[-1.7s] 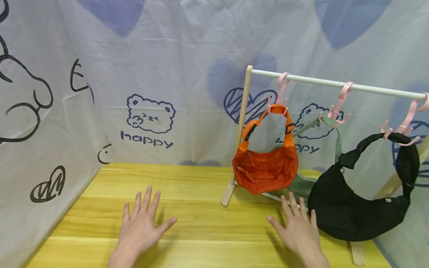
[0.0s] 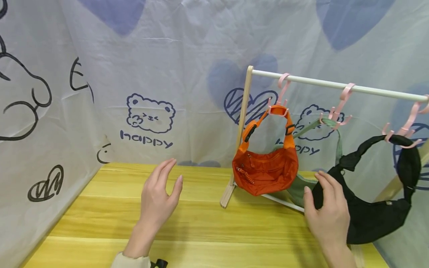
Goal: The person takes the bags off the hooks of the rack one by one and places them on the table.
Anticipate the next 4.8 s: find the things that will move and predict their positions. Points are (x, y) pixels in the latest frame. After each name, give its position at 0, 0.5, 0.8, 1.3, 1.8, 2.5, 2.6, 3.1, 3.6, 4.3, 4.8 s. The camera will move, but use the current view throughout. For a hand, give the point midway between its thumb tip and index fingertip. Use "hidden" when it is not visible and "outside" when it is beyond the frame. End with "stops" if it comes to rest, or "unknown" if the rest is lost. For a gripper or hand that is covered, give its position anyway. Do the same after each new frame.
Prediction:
wooden rack with white rail and pink hooks: (329, 84) (329, 84) (329, 84) (329, 84) (329, 84) (329, 84) (327, 84) (314, 82) (302, 82) (279, 79) (264, 76)
orange waist bag: (265, 171) (265, 171) (265, 171) (265, 171) (265, 171) (265, 170) (264, 170) (254, 170) (244, 169) (228, 169) (216, 168)
left hand: (180, 167) (207, 144) (225, 128) (241, 115) (243, 113) (242, 114) (241, 114) (231, 115) (219, 115) (201, 115) (189, 114)
right hand: (305, 178) (354, 162) (392, 152) (422, 155) (417, 152) (415, 151) (414, 150) (398, 144) (380, 140) (352, 132) (336, 127)

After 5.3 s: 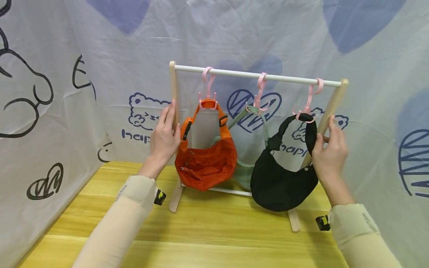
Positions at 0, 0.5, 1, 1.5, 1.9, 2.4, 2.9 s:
left hand: (178, 113) (178, 113) (176, 112) (177, 111) (177, 112) (177, 111) (186, 97)
right hand: (318, 124) (320, 124) (315, 124) (315, 124) (315, 125) (308, 126) (283, 119)

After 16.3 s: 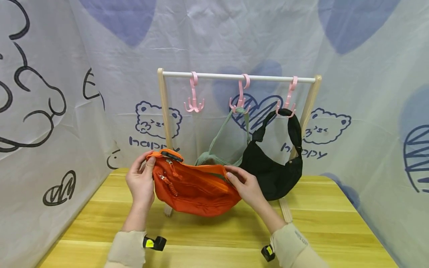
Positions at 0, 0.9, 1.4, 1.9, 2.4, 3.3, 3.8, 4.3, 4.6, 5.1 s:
orange waist bag: (196, 189) (177, 193) (164, 198) (149, 204) (135, 208) (123, 213) (123, 215) stops
left hand: (155, 152) (135, 159) (123, 164) (112, 169) (102, 172) (94, 182) (94, 188) (94, 192) (95, 191) (101, 189)
right hand: (224, 169) (216, 183) (204, 187) (191, 189) (176, 191) (165, 196) (166, 200) (167, 202) (167, 201) (171, 201)

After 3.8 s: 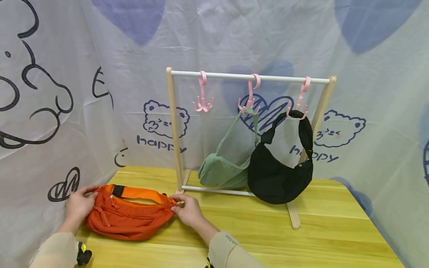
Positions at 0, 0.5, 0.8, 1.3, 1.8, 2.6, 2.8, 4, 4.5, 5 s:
left hand: (101, 186) (102, 189) (102, 189) (108, 187) (119, 185) (154, 181) (164, 179) (205, 155) (218, 140) (229, 122)
right hand: (172, 200) (173, 202) (173, 201) (177, 201) (183, 203) (207, 202) (216, 201) (260, 156) (277, 124) (274, 95)

